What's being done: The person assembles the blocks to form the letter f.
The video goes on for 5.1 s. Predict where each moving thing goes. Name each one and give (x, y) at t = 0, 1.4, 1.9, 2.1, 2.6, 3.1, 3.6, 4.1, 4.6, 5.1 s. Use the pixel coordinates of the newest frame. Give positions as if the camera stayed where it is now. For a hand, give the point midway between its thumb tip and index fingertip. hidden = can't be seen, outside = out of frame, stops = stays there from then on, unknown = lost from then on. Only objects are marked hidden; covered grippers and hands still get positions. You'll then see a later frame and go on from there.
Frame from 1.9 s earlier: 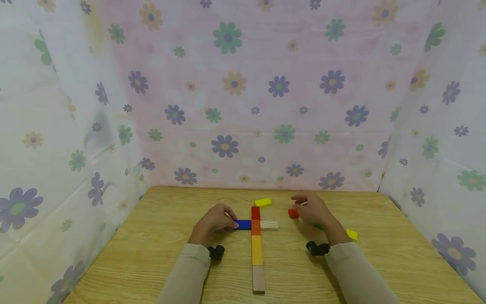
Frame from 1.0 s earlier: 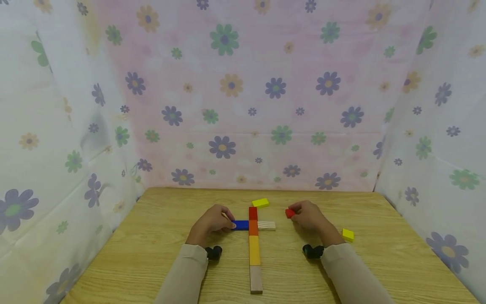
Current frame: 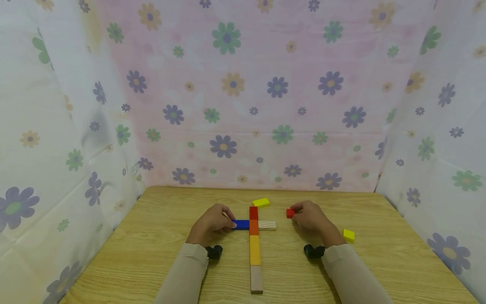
small red block: (291, 214) (287, 210) (282, 207) (281, 205) (277, 202) stops
right hand: (296, 214) (294, 212) (289, 210) (287, 209) (283, 206) (282, 206) stops

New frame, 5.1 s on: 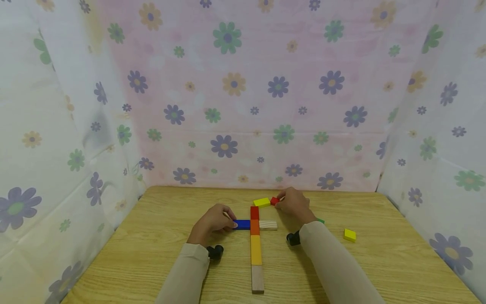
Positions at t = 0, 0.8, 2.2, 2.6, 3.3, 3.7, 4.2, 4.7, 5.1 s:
right hand: (280, 204) (281, 204) (292, 204) (305, 206) (321, 218) (322, 221) stops

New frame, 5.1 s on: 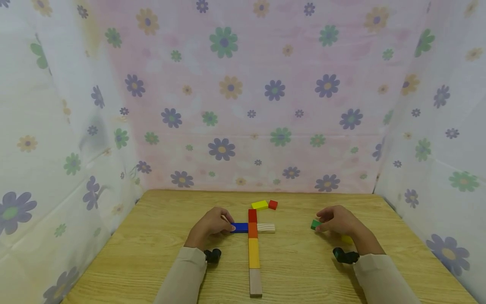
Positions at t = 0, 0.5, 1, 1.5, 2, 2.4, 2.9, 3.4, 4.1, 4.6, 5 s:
small green block: (316, 225) (316, 224) (316, 225) (316, 224) (316, 225) (315, 223) (310, 216) (301, 210) (289, 208) (285, 209) (283, 208)
right hand: (322, 223) (322, 224) (322, 225) (323, 227) (323, 229) (321, 225) (316, 220) (308, 215) (295, 213) (291, 214) (289, 214)

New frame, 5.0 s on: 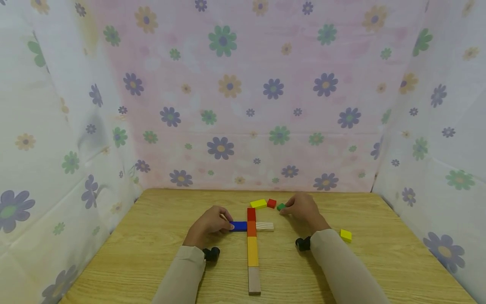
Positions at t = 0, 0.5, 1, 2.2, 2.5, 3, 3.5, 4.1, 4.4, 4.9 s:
right hand: (288, 212) (285, 212) (285, 212) (285, 212) (287, 211) (297, 207) (321, 214) (353, 229) (356, 235) (352, 239)

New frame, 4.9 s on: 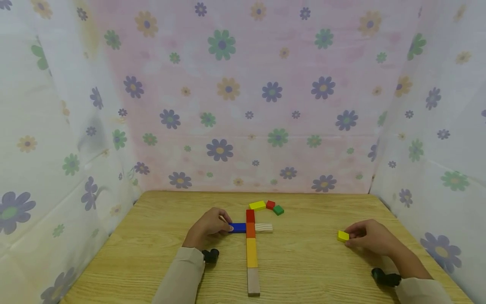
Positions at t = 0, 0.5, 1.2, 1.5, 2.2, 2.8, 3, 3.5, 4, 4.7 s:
small yellow block: (343, 236) (342, 236) (329, 218) (317, 209) (302, 204) (291, 211) (289, 215) (285, 218) stops
right hand: (351, 239) (349, 238) (336, 220) (324, 211) (308, 205) (298, 212) (295, 215) (291, 220) stops

